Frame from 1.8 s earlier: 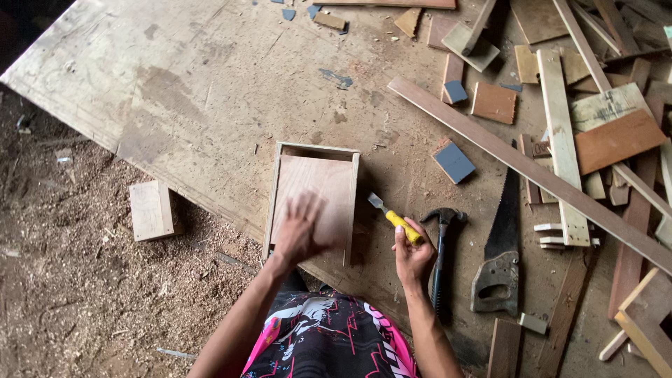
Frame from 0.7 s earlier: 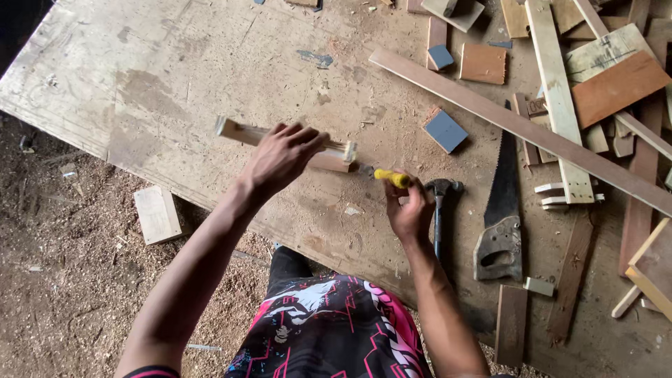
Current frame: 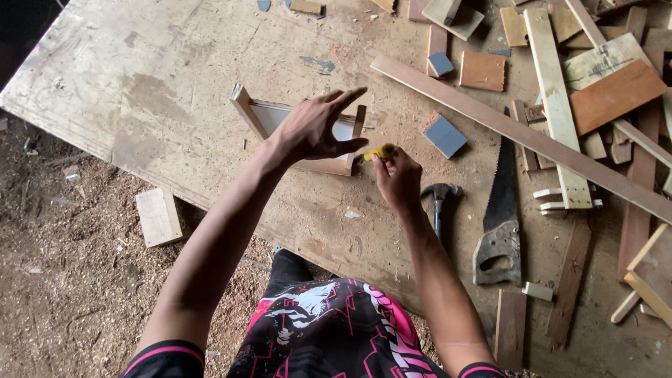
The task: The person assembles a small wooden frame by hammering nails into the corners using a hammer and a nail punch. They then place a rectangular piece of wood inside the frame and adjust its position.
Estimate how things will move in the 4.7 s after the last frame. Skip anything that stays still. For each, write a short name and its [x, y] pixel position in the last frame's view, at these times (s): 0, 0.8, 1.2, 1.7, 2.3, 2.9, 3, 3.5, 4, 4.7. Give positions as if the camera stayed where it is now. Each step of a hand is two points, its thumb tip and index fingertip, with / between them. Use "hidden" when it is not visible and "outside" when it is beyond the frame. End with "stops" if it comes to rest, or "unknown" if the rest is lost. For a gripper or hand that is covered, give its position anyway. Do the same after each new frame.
black claw hammer: [438, 215] [438, 215] [438, 215] [436, 220] [428, 182] [421, 170] [432, 165] [417, 173] [422, 171] [425, 168]
left hand: [369, 150]/[367, 81] [377, 154]/[359, 137] [379, 150]/[370, 138] [368, 144]/[359, 138] [371, 146]/[363, 137] [376, 147]/[366, 139] [376, 146]/[366, 138] [371, 145]/[368, 133] [367, 149]/[372, 128] [369, 146]/[363, 135]
right hand: [374, 156]/[380, 152] [370, 157]/[376, 153] [374, 160]/[376, 160] [428, 229]/[441, 230] [435, 199]/[436, 208] [434, 190]/[432, 193] [437, 187]/[435, 198] [426, 192]/[426, 204] [429, 189]/[430, 204] [427, 189]/[424, 201]

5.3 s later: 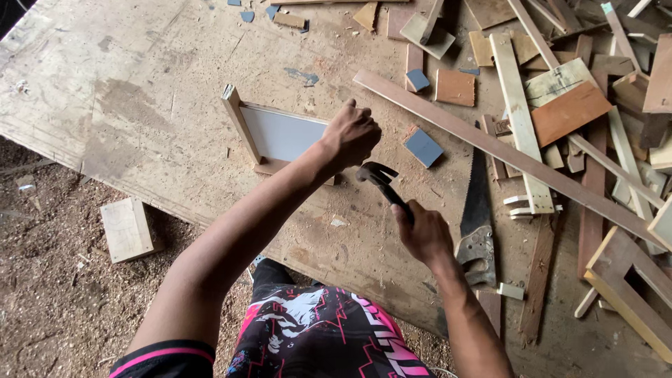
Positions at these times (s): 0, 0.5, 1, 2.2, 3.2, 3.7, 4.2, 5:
black claw hammer: [390, 192] [413, 159] [374, 149] [374, 147] [374, 149] [384, 170] [391, 176] [418, 168]
left hand: [360, 155]/[353, 146] [346, 139]/[337, 126] [359, 179]/[370, 158] [361, 184]/[342, 142] [353, 157]/[329, 133] [352, 157]/[328, 133] [350, 160]/[328, 136] [327, 154]/[327, 137]
right hand: [400, 208]/[401, 214] [392, 166]/[389, 175] [369, 159]/[352, 158] [360, 164]/[354, 156] [376, 167]/[372, 180] [391, 189]/[395, 205] [393, 198]/[393, 209] [415, 192]/[412, 201]

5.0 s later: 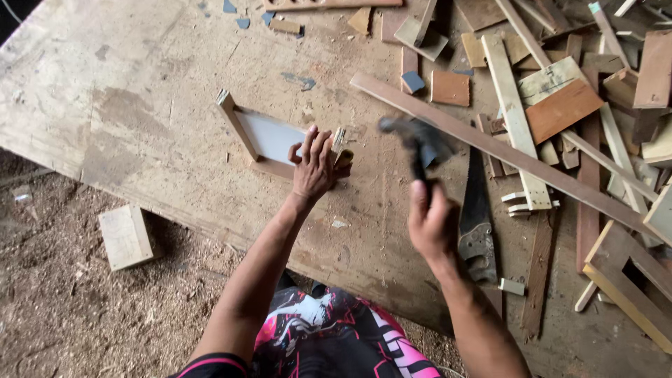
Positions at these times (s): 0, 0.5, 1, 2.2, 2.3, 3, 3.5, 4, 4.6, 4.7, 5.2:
yellow-handled chisel: [344, 159] [347, 150] [344, 149] [360, 159] [360, 160] [357, 162] [358, 163] [365, 163] [352, 162] [350, 159] [344, 160]
black claw hammer: [419, 164] [396, 172] [392, 168] [391, 211] stops
left hand: [328, 153]/[328, 136] [350, 158]/[332, 137] [347, 156]/[329, 137] [338, 168]/[331, 135] [343, 169]/[330, 133] [332, 166]/[329, 135] [345, 170]/[330, 134] [336, 169]/[327, 134] [353, 164]/[325, 134] [347, 158]/[325, 132] [352, 162]/[329, 133]
right hand: [417, 187]/[413, 197] [399, 189]/[398, 202] [389, 175]/[395, 183] [361, 165]/[375, 122] [361, 165]/[375, 123] [348, 168]/[359, 127] [356, 168]/[363, 137] [365, 160]/[367, 155] [344, 168]/[349, 163] [341, 170]/[346, 167] [352, 171]/[354, 160]

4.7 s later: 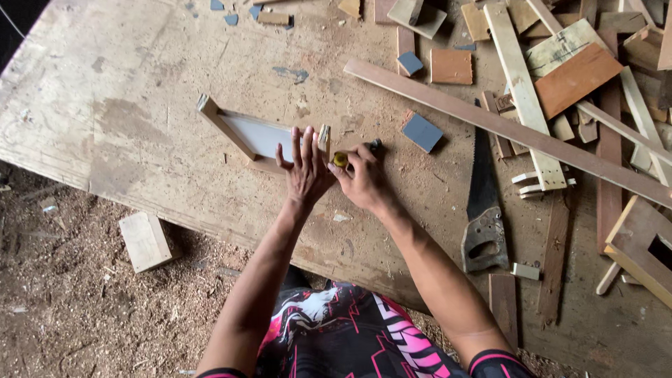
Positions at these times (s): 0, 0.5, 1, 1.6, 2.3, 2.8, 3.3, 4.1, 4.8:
yellow-handled chisel: [340, 160] [336, 160] [337, 165] [336, 166] [337, 163] [334, 166] [351, 153] [340, 170] [332, 173]
black claw hammer: [375, 147] [375, 147] [381, 177] [371, 184] [392, 172] [374, 179] [392, 202] stops
left hand: [339, 158]/[313, 134] [344, 161]/[317, 134] [346, 165]/[319, 136] [346, 165]/[319, 135] [349, 169]/[320, 133] [347, 171]/[319, 136] [327, 173]/[315, 134] [327, 181]/[315, 137] [337, 176]/[315, 135]
right hand: [331, 172]/[338, 167] [343, 172]/[346, 160] [392, 196]/[394, 197] [393, 207]/[398, 210] [398, 201]/[403, 210] [367, 184]/[384, 163] [350, 153]/[356, 149] [337, 173]/[344, 167] [322, 183]/[329, 172]

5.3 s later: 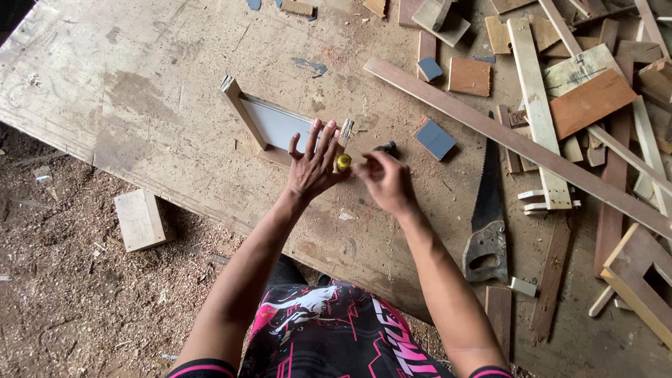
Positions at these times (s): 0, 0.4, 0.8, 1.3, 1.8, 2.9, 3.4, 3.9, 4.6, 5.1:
yellow-handled chisel: [342, 162] [345, 160] [345, 160] [346, 162] [346, 163] [342, 160] [369, 152] [358, 156] [356, 148] [354, 154]
black claw hammer: [390, 151] [395, 182] [414, 174] [393, 191] [394, 203] [340, 168] [340, 168] [340, 168] [340, 168] [400, 182]
left hand: [355, 170]/[336, 130] [356, 171]/[336, 127] [355, 170]/[340, 127] [356, 168]/[342, 129] [358, 174]/[343, 129] [358, 175]/[341, 129] [340, 159]/[340, 126] [340, 162]/[337, 128] [361, 160]/[339, 125] [360, 161]/[341, 125]
right hand: [358, 167]/[360, 160] [400, 202]/[413, 194] [420, 195]/[422, 206] [418, 215]/[421, 225] [422, 230]/[424, 245] [344, 177]/[358, 155] [372, 154]/[383, 145] [362, 155]/[370, 150] [351, 153]/[362, 144] [407, 199]/[417, 192]

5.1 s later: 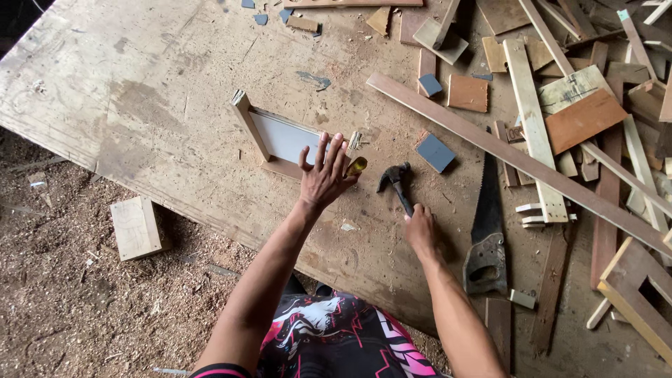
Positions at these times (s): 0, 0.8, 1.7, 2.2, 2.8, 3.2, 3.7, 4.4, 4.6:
small wooden frame with panel: [291, 141] [288, 140] [287, 136] [288, 138] [285, 139] [286, 138] [284, 138] [260, 174] [262, 199]
yellow-handled chisel: [356, 167] [353, 167] [351, 161] [353, 161] [356, 157] [369, 158] [364, 162] [391, 185] [388, 181]
black claw hammer: [402, 195] [435, 173] [400, 185] [414, 174] [397, 164] stops
left hand: [362, 173]/[344, 139] [359, 175]/[341, 140] [358, 167]/[339, 138] [358, 173]/[341, 139] [357, 175]/[338, 137] [337, 173]/[335, 138] [352, 161]/[338, 127] [314, 207]/[300, 188] [305, 243]/[296, 218]
right hand: [407, 211]/[416, 203] [442, 202]/[435, 205] [401, 208]/[406, 213] [413, 187]/[418, 192] [347, 159]/[354, 146] [374, 157]/[382, 127] [357, 165]/[363, 158] [396, 185]/[407, 174] [392, 181]/[396, 175]

